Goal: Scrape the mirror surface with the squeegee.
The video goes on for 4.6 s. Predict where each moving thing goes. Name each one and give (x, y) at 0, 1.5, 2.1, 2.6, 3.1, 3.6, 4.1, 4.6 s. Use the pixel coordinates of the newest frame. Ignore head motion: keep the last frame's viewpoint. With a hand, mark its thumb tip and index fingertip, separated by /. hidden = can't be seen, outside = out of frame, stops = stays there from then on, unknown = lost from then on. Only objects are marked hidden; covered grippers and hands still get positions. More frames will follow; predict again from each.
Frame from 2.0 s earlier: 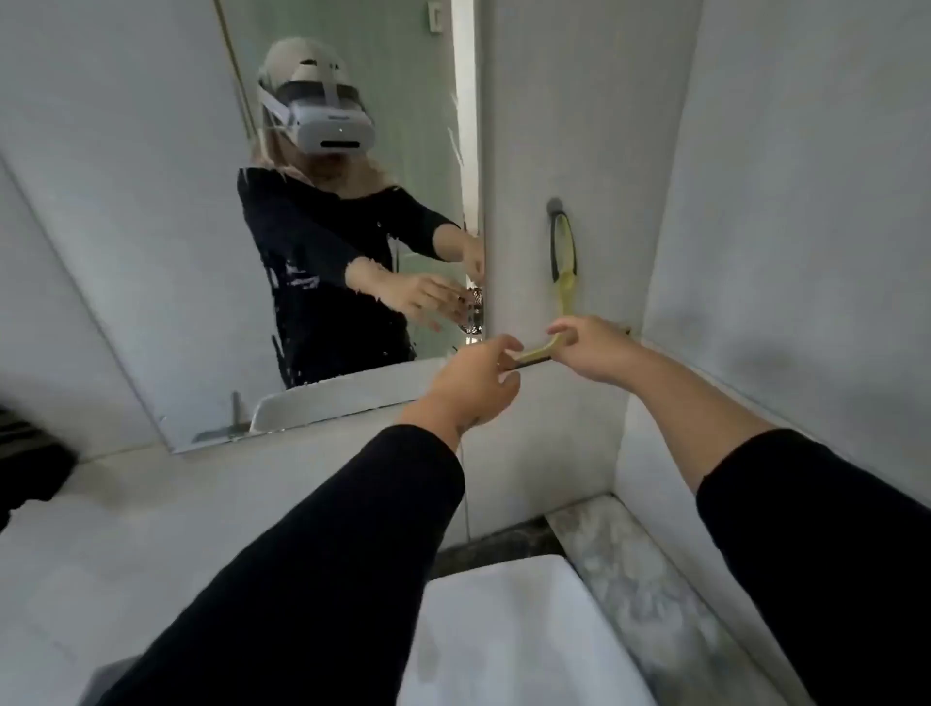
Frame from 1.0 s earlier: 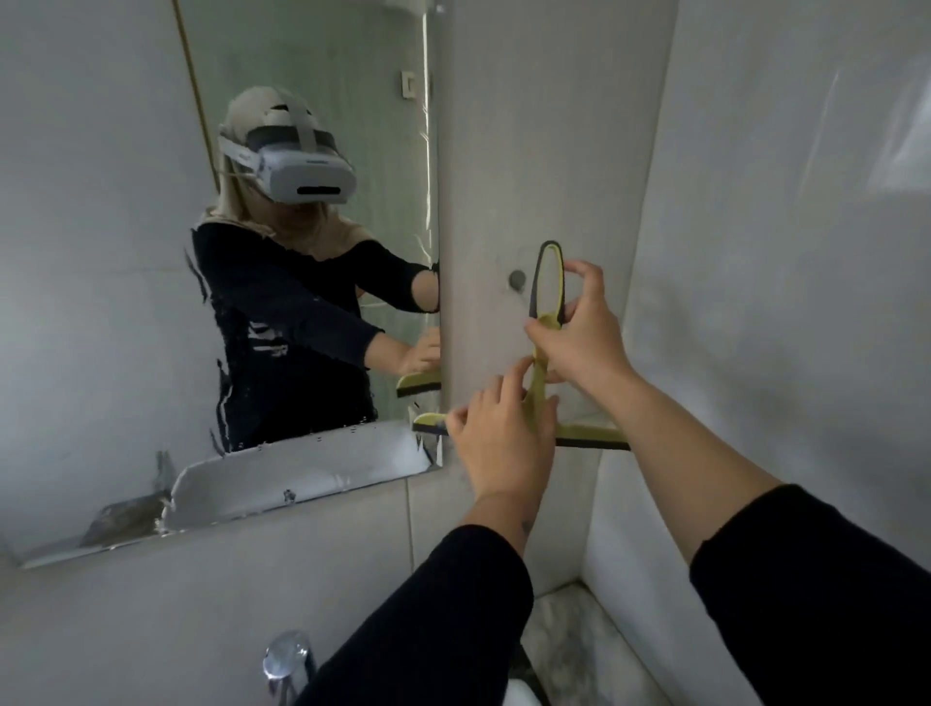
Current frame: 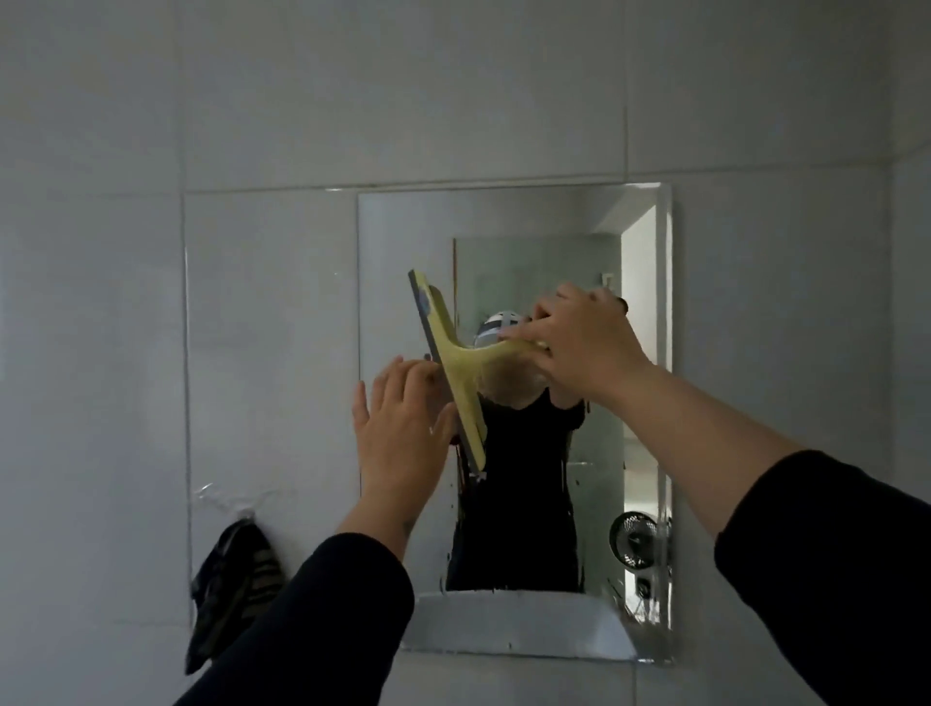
yellow-green squeegee: (484, 360) (590, 243) (529, 295) (440, 316) (532, 328) (579, 371) (460, 408) (493, 419)
left hand: (450, 403)/(435, 369) (450, 415)/(397, 351) (450, 416)/(395, 351) (427, 411)/(355, 359) (435, 420)/(384, 365) (441, 423)/(386, 367) (384, 389)/(363, 360) (407, 418)/(384, 386)
right hand: (515, 346)/(498, 328) (612, 262)/(595, 225) (522, 316)/(547, 282) (455, 341)/(444, 295) (566, 348)/(535, 313) (576, 402)/(587, 356) (457, 444)/(468, 393) (527, 451)/(496, 403)

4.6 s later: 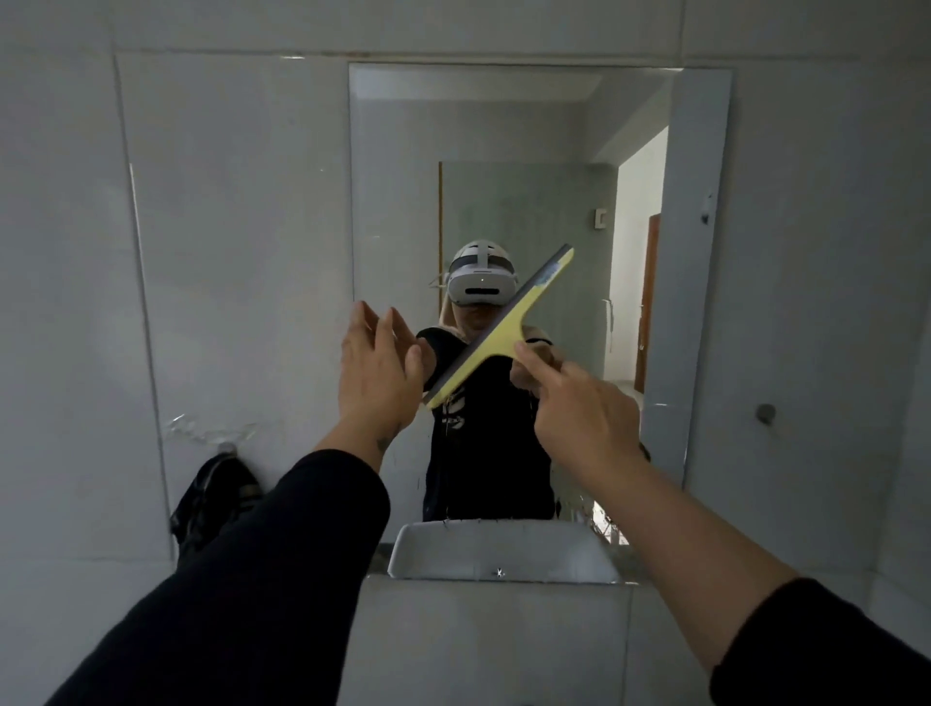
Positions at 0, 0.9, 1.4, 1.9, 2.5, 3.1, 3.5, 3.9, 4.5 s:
yellow-green squeegee: (514, 345) (570, 396) (434, 406) (512, 410) (642, 463) (496, 463) (465, 509) (527, 522) (587, 529)
left hand: (411, 345)/(383, 309) (410, 345)/(384, 309) (407, 353)/(385, 312) (419, 402)/(380, 348) (413, 433)/(364, 384) (364, 451)/(354, 402) (410, 478)/(353, 405) (410, 478)/(352, 405) (482, 511)/(446, 440)
right hand: (550, 381)/(516, 328) (557, 434)/(577, 382) (444, 461)/(439, 395) (567, 449)/(518, 394) (654, 507)/(652, 450) (492, 509)/(501, 453) (500, 584)/(465, 518) (590, 595)/(538, 533) (640, 579)/(591, 519)

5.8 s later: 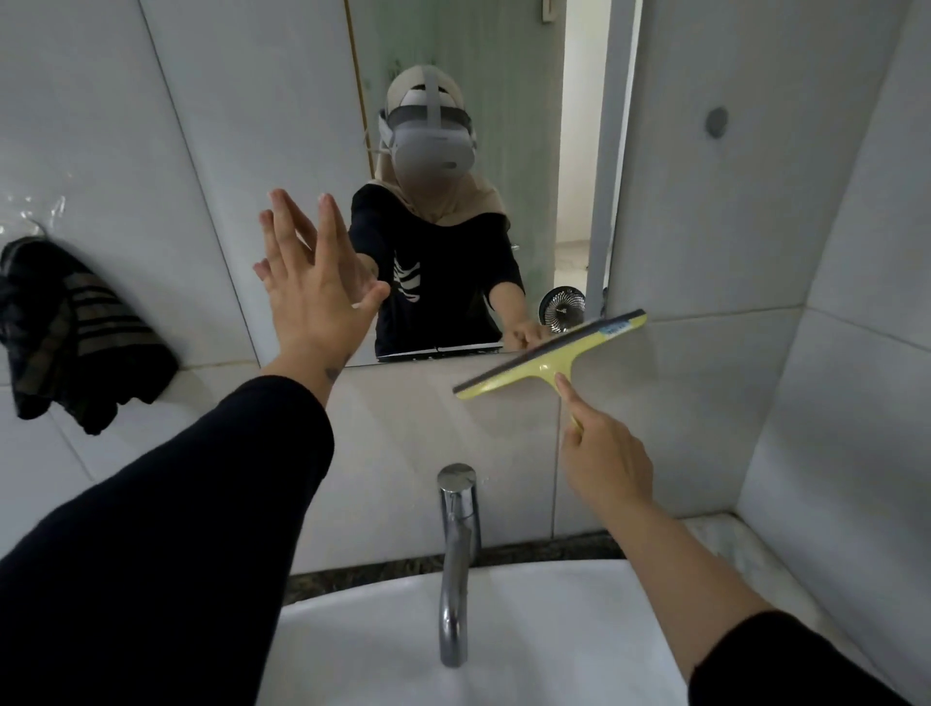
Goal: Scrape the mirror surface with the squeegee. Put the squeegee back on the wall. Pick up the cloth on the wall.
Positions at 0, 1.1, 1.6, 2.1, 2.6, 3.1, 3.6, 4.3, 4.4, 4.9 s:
yellow-green squeegee: (557, 371) (706, 189) (705, 202) (722, 224) stops
dark striped cloth: (76, 335) (76, 335) (76, 335) (76, 335) (76, 335) (76, 335) (76, 335) (84, 323) (64, 291) (138, 7)
left hand: (386, 280)/(323, 195) (700, 242)/(684, 201) (636, 297)/(706, 180) (653, 321)/(710, 222) (665, 319)/(684, 241) (453, 309)/(466, 285) (42, 310)/(43, 276) (34, 281)/(26, 241) outside outside
right hand: (575, 413)/(558, 362) (766, 70)/(850, 30) (733, 100)/(800, 69) (697, 151)/(724, 124) (685, 172)/(737, 116) (505, 247)/(496, 220) (151, 287)/(156, 271) (56, 252)/(19, 217) (45, 216)/outside outside

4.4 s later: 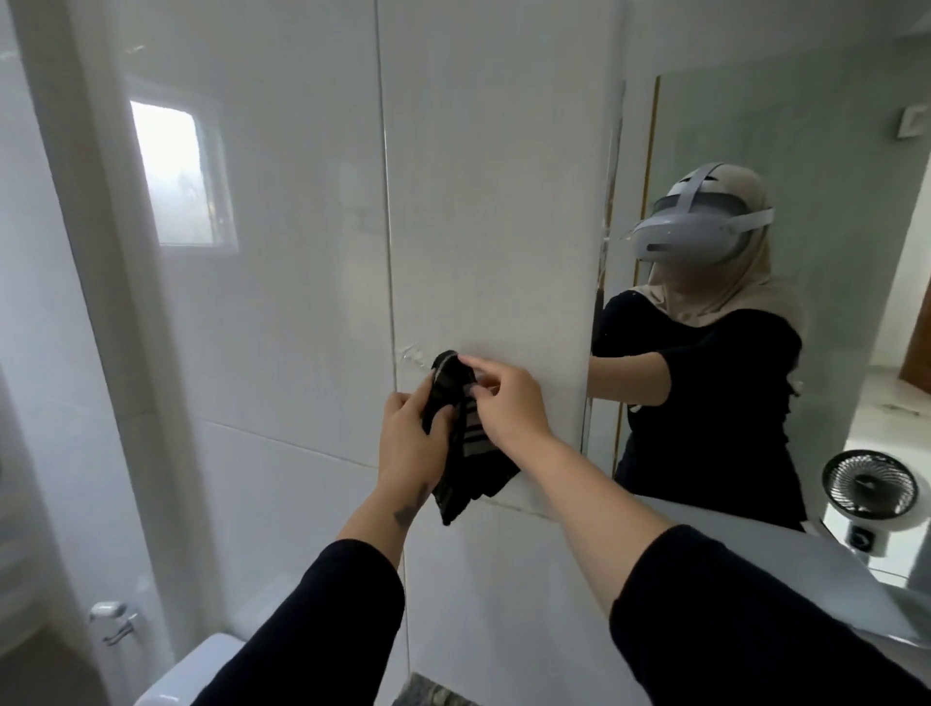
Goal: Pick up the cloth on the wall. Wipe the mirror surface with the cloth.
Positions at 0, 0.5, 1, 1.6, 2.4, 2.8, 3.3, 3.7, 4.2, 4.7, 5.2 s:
dark striped cloth: (465, 440) (652, 302) (797, 188) outside outside outside outside outside (712, 83) outside outside
left hand: (446, 404)/(449, 367) (633, 228)/(671, 199) (763, 123)/(819, 63) (686, 172)/(616, 94) (690, 178)/(619, 87) (696, 180)/(621, 93) (697, 180)/(617, 97) (691, 180)/(619, 93) (670, 188)/(593, 118) (669, 267)/(589, 198) (669, 273)/(592, 202)
right hand: (477, 388)/(457, 354) (682, 200)/(669, 149) (816, 64)/outside outside outside outside outside outside (623, 67)/outside (930, 28)/outside outside

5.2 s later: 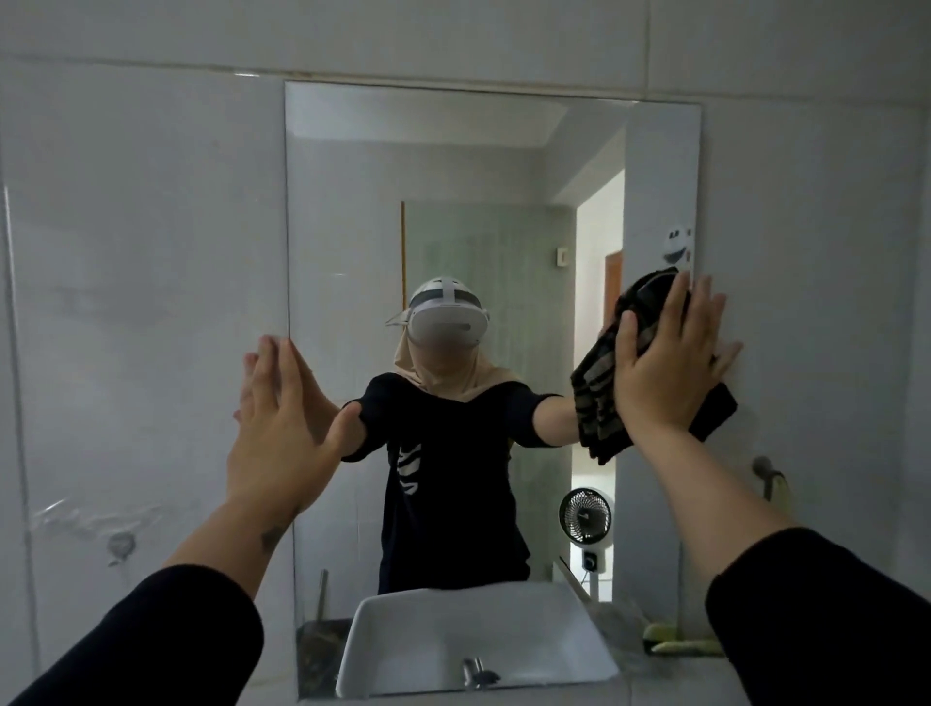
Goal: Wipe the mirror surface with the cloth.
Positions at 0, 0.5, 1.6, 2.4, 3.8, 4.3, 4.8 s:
dark striped cloth: (643, 367) (430, 349) (536, 443) (564, 461) (567, 582) (629, 629) (523, 652)
left hand: (354, 401)/(277, 336) (351, 402)/(275, 337) (326, 489)/(254, 436) (326, 492)/(253, 437) (329, 587)/(269, 525) (334, 589)/(272, 529) (331, 631)/(282, 565)
right hand: (631, 313)/(682, 276) (362, 319)/(385, 255) (476, 415)/(496, 350) (522, 418)/(565, 366) (513, 541)/(538, 483) (618, 583)/(669, 546) (466, 608)/(494, 551)

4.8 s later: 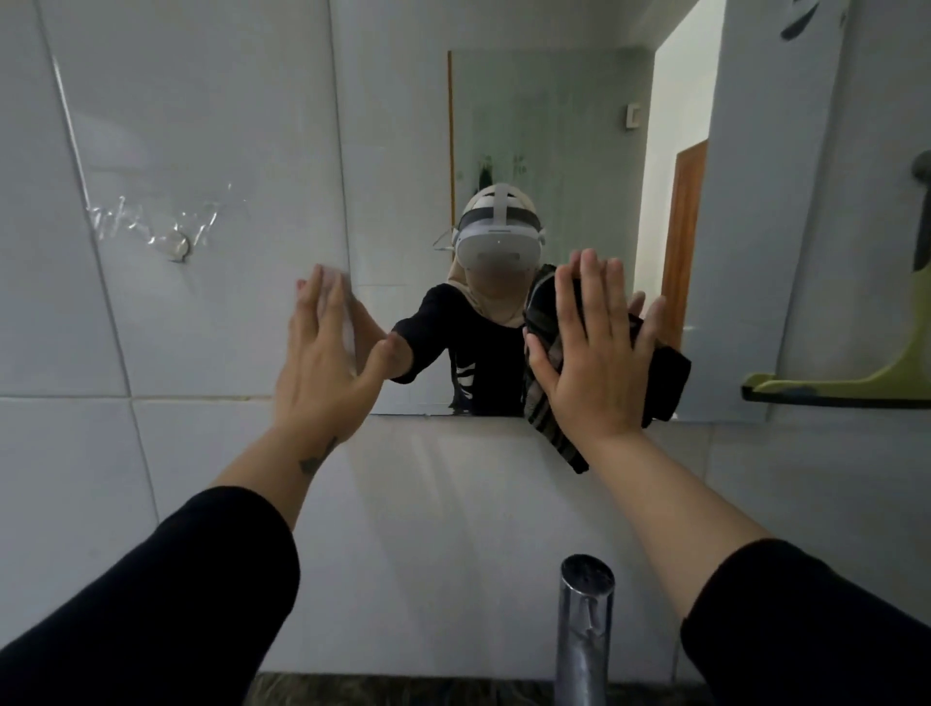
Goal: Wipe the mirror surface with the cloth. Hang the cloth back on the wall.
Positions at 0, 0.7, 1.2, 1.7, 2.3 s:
dark striped cloth: (596, 367) (418, 424) (256, 365) (166, 336) (187, 343)
left hand: (390, 334)/(336, 266) (317, 440)/(292, 381) (206, 308)/(243, 294) (107, 258)/(118, 240) (113, 283)/(150, 255)
right hand: (532, 328)/(567, 262) (384, 427)/(342, 383) (216, 311)/(215, 252) (171, 238)/(156, 230) (184, 237)/(188, 247)

